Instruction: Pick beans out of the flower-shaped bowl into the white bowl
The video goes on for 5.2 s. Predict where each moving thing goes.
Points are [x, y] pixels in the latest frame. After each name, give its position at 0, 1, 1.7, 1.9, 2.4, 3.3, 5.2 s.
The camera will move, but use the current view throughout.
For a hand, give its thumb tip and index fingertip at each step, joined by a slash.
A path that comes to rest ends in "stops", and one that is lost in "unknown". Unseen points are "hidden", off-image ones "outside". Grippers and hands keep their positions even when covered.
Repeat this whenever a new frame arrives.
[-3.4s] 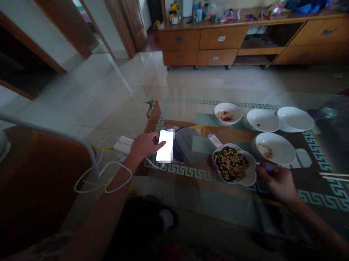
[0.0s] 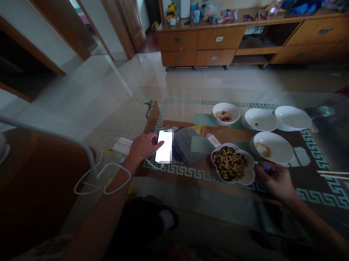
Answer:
left hand: [162, 143]/[155, 144] [160, 140]/[155, 143] [162, 141]/[155, 144] [162, 142]/[155, 143] [159, 142]/[155, 143] [163, 160]/[157, 142] [158, 148]/[157, 143]

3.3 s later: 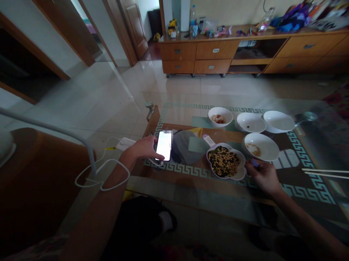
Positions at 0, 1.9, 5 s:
small purple-handled utensil: [254, 162] [253, 161] [302, 169]
left hand: [162, 159]/[157, 143] [158, 148]/[157, 144] unknown
right hand: [241, 163]/[252, 174] [242, 162]/[252, 173] [282, 168]/[297, 181]

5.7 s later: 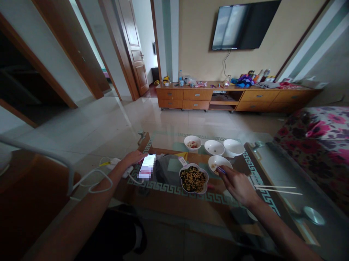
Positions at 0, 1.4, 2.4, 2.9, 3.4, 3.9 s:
smartphone: [147, 167] [146, 166] [147, 165] [147, 165] [144, 160] [146, 157]
small purple-handled utensil: [220, 170] [226, 163] [224, 164] [224, 162] [225, 159] [224, 159]
left hand: [147, 155]/[141, 162] [148, 150]/[142, 161] [149, 157]/[144, 161] [153, 163]/[144, 160] [153, 157]/[145, 151] [155, 153]/[144, 149]
right hand: [219, 172]/[217, 173] [227, 165]/[222, 162] [224, 166]/[219, 163] [223, 165]/[218, 163] [227, 163]/[222, 158] [225, 162]/[222, 163]

